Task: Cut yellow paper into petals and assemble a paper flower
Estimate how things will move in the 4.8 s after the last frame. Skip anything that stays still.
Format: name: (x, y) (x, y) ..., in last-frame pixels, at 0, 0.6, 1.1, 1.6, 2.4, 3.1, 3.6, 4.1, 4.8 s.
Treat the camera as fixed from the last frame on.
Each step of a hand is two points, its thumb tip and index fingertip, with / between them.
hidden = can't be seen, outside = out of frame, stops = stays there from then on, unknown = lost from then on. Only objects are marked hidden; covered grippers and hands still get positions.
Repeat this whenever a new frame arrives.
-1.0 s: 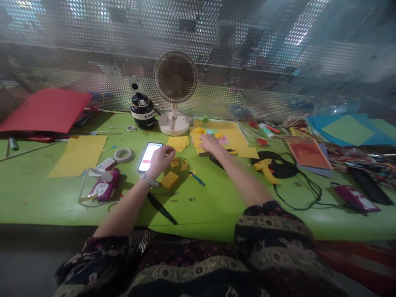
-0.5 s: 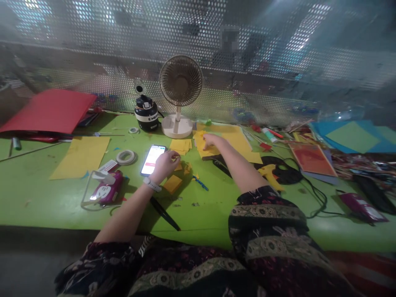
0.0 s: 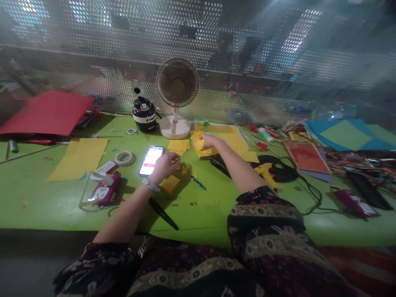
stack of yellow paper squares: (201, 156) (206, 174) (207, 179) stops
yellow paper strip: (249, 156) (249, 156) (249, 156) (246, 155) (242, 155) (239, 151) (234, 131) (156, 133) (145, 137)
left hand: (178, 160)/(179, 160) (179, 161)/(180, 163) (180, 162)/(181, 163) (180, 162)/(180, 164) (180, 162)/(182, 163) (184, 165)/(184, 167) (184, 165)/(186, 166) (185, 166)/(186, 169) (175, 158)/(176, 160)

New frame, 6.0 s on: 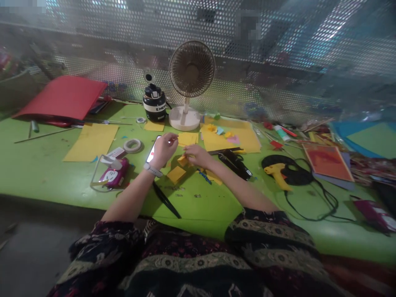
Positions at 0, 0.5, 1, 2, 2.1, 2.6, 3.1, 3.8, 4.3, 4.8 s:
yellow paper petal piece: hidden hidden (212, 170) (203, 160) (204, 160) (209, 164) stops
left hand: (177, 140)/(179, 139) (191, 155)/(191, 152) (188, 152)/(189, 149) (203, 159)/(199, 162) (205, 161)/(202, 164) (208, 163)/(211, 168) (211, 170)/(211, 170) (209, 168)/(207, 169) (207, 171)/(204, 172) (206, 170)/(201, 171)
right hand: (187, 157)/(182, 157) (208, 165)/(206, 160) (215, 174)/(219, 173) (209, 168)/(203, 164) (209, 168)/(205, 166) (214, 165)/(214, 167) (212, 166)/(213, 168) (211, 165)/(215, 165) (207, 170)/(209, 173) (208, 168)/(211, 173)

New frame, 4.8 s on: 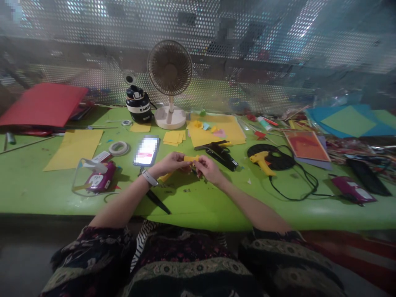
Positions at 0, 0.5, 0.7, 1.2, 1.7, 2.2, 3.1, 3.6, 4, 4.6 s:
yellow paper petal piece: (192, 158) (194, 160) (192, 160) (191, 161) (190, 157) (193, 160) (198, 162) stops
left hand: (192, 164)/(188, 166) (191, 164)/(188, 166) (187, 162)/(185, 164) (188, 156)/(185, 160) (189, 155)/(185, 160) (190, 160)/(188, 163) (193, 166)/(195, 166) stops
right hand: (193, 162)/(197, 167) (192, 165)/(193, 167) (192, 164)/(197, 168) (190, 168)/(191, 172) (196, 163)/(192, 149) (195, 166)/(189, 161) (197, 161)/(199, 164) (196, 162)/(198, 165) (196, 163)/(198, 165) (197, 161)/(200, 162)

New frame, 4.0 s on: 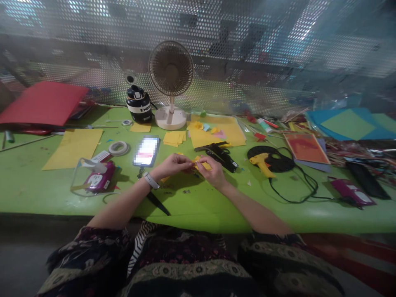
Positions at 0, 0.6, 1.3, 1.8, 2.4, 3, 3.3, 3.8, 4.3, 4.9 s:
yellow paper petal piece: (200, 165) (200, 164) (195, 162) (196, 161) (189, 158) (187, 154) (186, 153) (186, 148) (185, 147) (187, 150)
black and yellow scissors: (220, 145) (220, 145) (220, 145) (220, 145) (220, 145) (227, 153) (231, 152) (236, 142) (192, 158) (194, 161)
left hand: (195, 166)/(195, 168) (195, 165)/(195, 167) (194, 168)/(193, 171) (194, 167)/(192, 170) (192, 159)/(187, 162) (189, 155)/(185, 157) (188, 154)/(186, 156) (186, 150)/(185, 152) (186, 149)/(185, 151) (188, 151)/(187, 153)
right hand: (196, 164)/(198, 166) (197, 162)/(200, 163) (193, 166)/(197, 172) (194, 165)/(197, 172) (230, 144)/(231, 144) (233, 159)/(231, 156) (237, 159)/(236, 157) (236, 150)/(239, 147) (196, 163)/(200, 170) (193, 167)/(197, 170)

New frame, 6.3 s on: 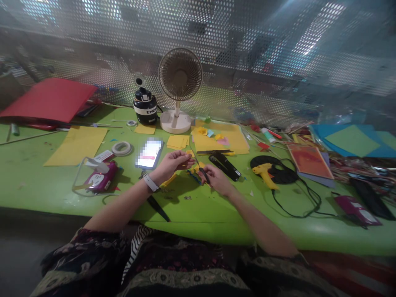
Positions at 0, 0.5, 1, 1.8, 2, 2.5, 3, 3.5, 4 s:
black and yellow scissors: (201, 169) (201, 169) (202, 169) (202, 170) (202, 170) (201, 170) (202, 170) (229, 152) (228, 156)
left hand: (191, 156)/(189, 158) (191, 156)/(190, 158) (192, 158)/(191, 159) (191, 156)/(189, 159) (190, 156)/(188, 159) (189, 155)/(188, 158) (189, 155)/(187, 158) (182, 149)/(182, 152) (183, 153)/(185, 152)
right hand: (196, 173)/(201, 177) (196, 173)/(203, 177) (196, 174)/(204, 177) (197, 174)/(204, 178) (197, 174)/(204, 178) (197, 174)/(204, 178) (196, 174)/(204, 178) (222, 156)/(225, 158) (231, 161)/(232, 162)

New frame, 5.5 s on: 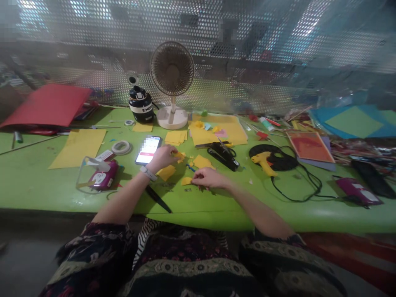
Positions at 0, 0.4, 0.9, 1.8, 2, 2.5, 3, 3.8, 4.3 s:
black and yellow scissors: (224, 147) (224, 147) (224, 147) (224, 147) (227, 147) (226, 147) (228, 148) (197, 158) (197, 160)
small folded yellow paper: (178, 156) (192, 157) (197, 162) (192, 154) (189, 150) (186, 150) (186, 149) (184, 146) (187, 148)
left hand: (181, 158)/(177, 156) (192, 158)/(192, 157) (194, 166)/(196, 164) (194, 155)/(190, 156) (191, 153)/(185, 151) (188, 151)/(182, 152) (188, 151)/(182, 152) (186, 145)/(182, 149) (190, 149)/(189, 155)
right hand: (189, 183)/(195, 184) (196, 161)/(195, 159) (196, 160)/(197, 162) (231, 146)/(231, 145) (231, 154)/(232, 152) (229, 154)/(230, 153) (233, 153)/(234, 151) (197, 167)/(198, 167) (195, 167)/(198, 169)

